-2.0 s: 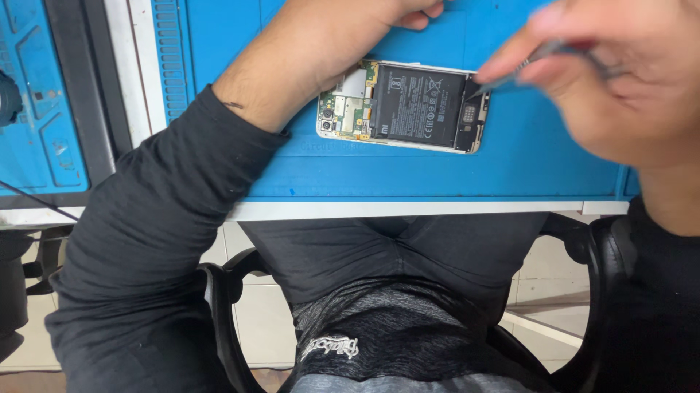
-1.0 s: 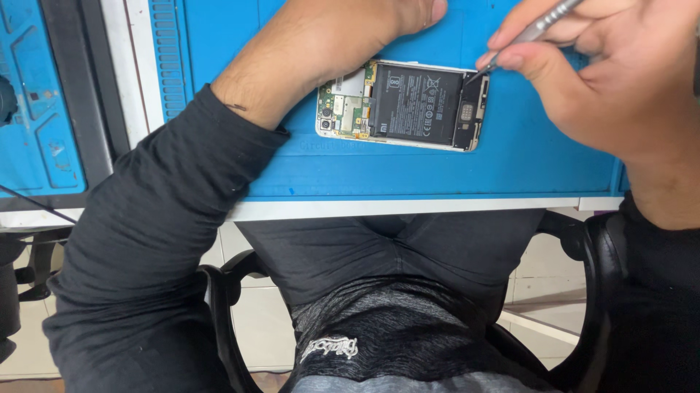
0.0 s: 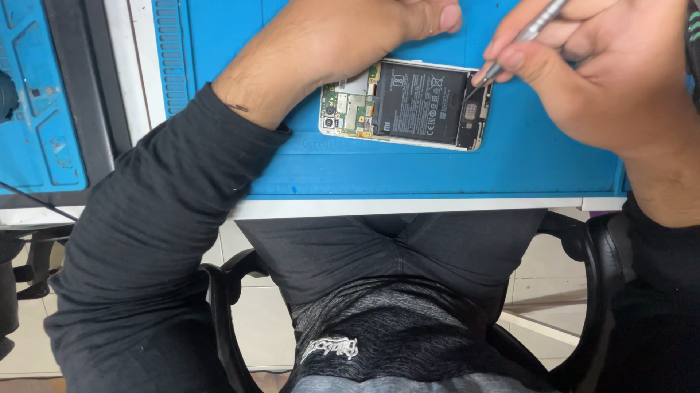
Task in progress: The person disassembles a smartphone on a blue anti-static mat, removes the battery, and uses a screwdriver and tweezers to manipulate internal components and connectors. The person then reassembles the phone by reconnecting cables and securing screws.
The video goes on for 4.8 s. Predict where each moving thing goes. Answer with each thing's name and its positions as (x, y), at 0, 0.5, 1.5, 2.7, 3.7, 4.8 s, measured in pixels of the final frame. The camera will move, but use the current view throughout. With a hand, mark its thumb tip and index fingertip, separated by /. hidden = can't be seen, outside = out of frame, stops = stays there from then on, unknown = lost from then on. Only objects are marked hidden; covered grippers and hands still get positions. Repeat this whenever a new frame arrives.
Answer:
silver precision screwdriver with red cap: (530, 32) (563, 14) (563, 19) (588, 28) (581, 61) (525, 101)
left hand: (446, 17)/(441, 19) (475, 38)/(478, 50) (483, 44)/(485, 26) (492, 74)/(488, 58) (464, 116)/(488, 74) unknown
right hand: (514, 42)/(512, 41) (539, 44)/(526, 56) (526, 68)/(525, 65) (602, 52)/(557, 53) (511, 97)/(537, 65) (514, 120)/(538, 77)

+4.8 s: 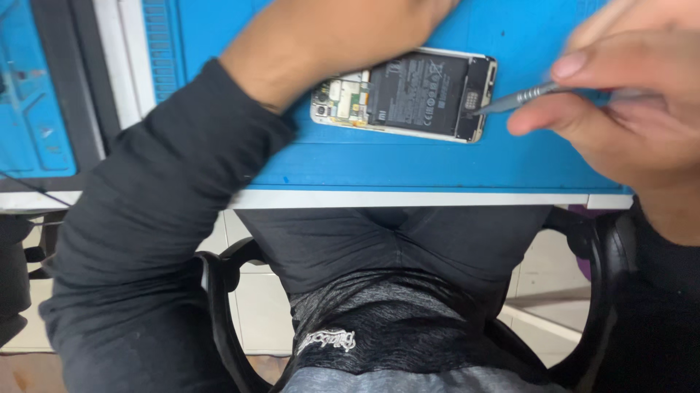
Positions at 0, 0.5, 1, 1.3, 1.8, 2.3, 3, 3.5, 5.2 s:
silver precision screwdriver with red cap: (541, 92) (531, 93) (520, 95) (531, 71) outside outside outside outside (566, 57)
right hand: (529, 112)/(555, 67) (523, 103)/(519, 99) (503, 104)/(534, 69) (502, 81)/(540, 27) outside (627, 16)/outside (622, 15)/outside outside (541, 60)/(578, 1)

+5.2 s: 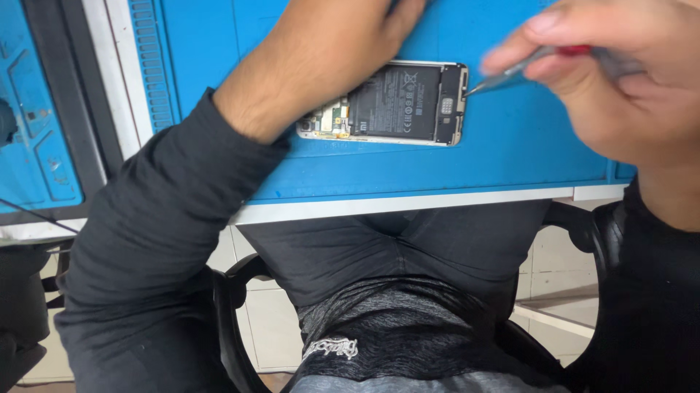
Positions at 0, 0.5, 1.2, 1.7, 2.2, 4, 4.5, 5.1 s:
silver precision screwdriver with red cap: (530, 66) (521, 57) (611, 16) (653, 1) (652, 4) (532, 75) (521, 79) outside
right hand: (508, 70)/(533, 14) (523, 68)/(521, 36) (544, 45)/(575, 15) (576, 27)/(608, 5) (566, 37)/(593, 21) (529, 78)/(551, 41) (501, 77)/(528, 46) (507, 43)/outside

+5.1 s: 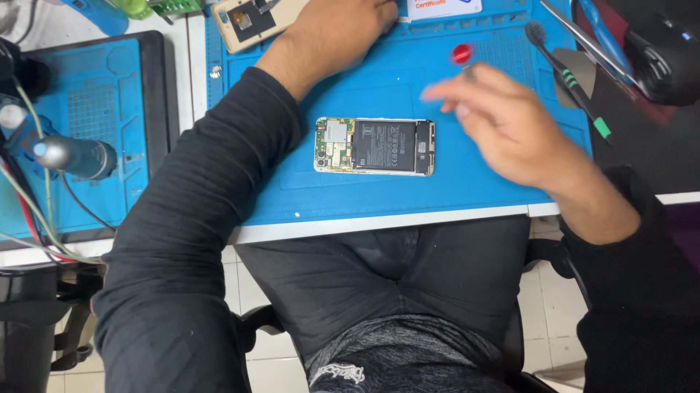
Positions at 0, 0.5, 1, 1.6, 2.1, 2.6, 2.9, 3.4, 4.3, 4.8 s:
silver precision screwdriver with red cap: (468, 72) (444, 106) (457, 115) (540, 71) (541, 79) (549, 89) (544, 96) (550, 93) (544, 92) (502, 134)
opened smartphone with exposed battery: (375, 146) (384, 143) (397, 155) stops
left hand: (382, 24)/(382, 17) (383, 22)/(382, 10) (406, 65)/(409, 47) (436, 97)/(445, 83) (443, 93)/(444, 87) (444, 97)/(447, 87) (445, 97)/(449, 91) (446, 100)/(450, 93) (425, 78)/(428, 83) (400, 70)/(400, 89)
right hand: (452, 118)/(435, 83) (416, 181)/(418, 117) (431, 188)/(430, 124) (509, 85)/(542, 27) (518, 90)/(619, 36) (523, 94)/(622, 52) (518, 95)/(610, 58) (524, 98)/(628, 52) (520, 103)/(572, 44) (482, 145)/(512, 88)

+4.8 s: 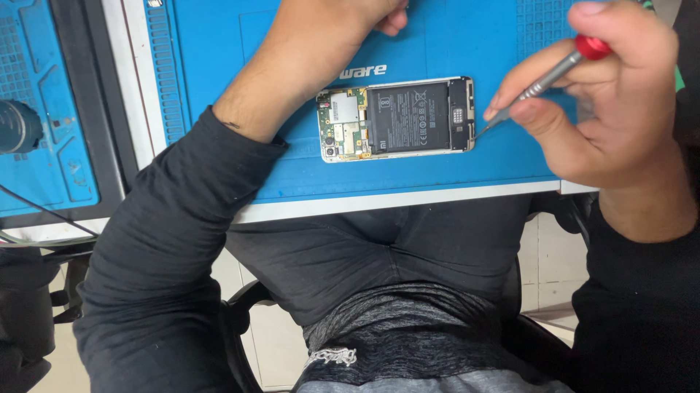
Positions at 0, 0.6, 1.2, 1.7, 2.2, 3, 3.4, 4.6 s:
silver precision screwdriver with red cap: (544, 84) (533, 149) (517, 136) (502, 125) (497, 117) (639, 21) (626, 21) (535, 88)
left hand: outside/(400, 14) outside/(408, 18) (428, 14)/outside (434, 26)/outside (444, 33)/(458, 5) (467, 77)/(486, 25) (466, 85)/(483, 17) (452, 122)/(488, 88)
right hand: (510, 97)/(574, 13) (510, 144)/(515, 124) (476, 159)/(485, 118) (485, 148)/(495, 116) (486, 139)/(496, 84) (576, 35)/outside (567, 36)/outside (505, 105)/(538, 36)

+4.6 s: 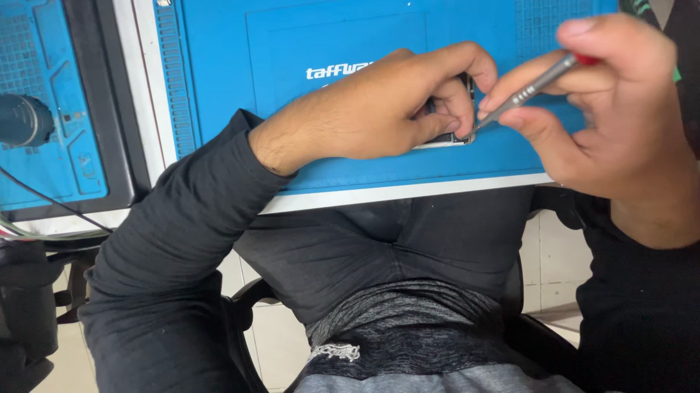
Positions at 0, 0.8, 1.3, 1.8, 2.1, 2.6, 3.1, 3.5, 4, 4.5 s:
silver precision screwdriver with red cap: (534, 87) (501, 116) (507, 111) (588, 68) (617, 57) (629, 34) (609, 48) (591, 54) (572, 57) (600, 48)
left hand: (454, 121)/(488, 88) (443, 119)/(482, 101) (443, 125)/(482, 105) (458, 149)/(462, 140) (454, 145)/(462, 132) (473, 103)/(483, 67) (476, 115)/(487, 71) (471, 112)/(483, 69) (472, 109)/(482, 68) (472, 104)/(484, 67)
right hand: (505, 105)/(536, 37) (481, 134)/(498, 88) (490, 118)/(518, 66) (542, 86)/outside (582, 71)/outside (580, 58)/outside (560, 63)/outside (546, 64)/outside (534, 67)/outside (549, 63)/outside

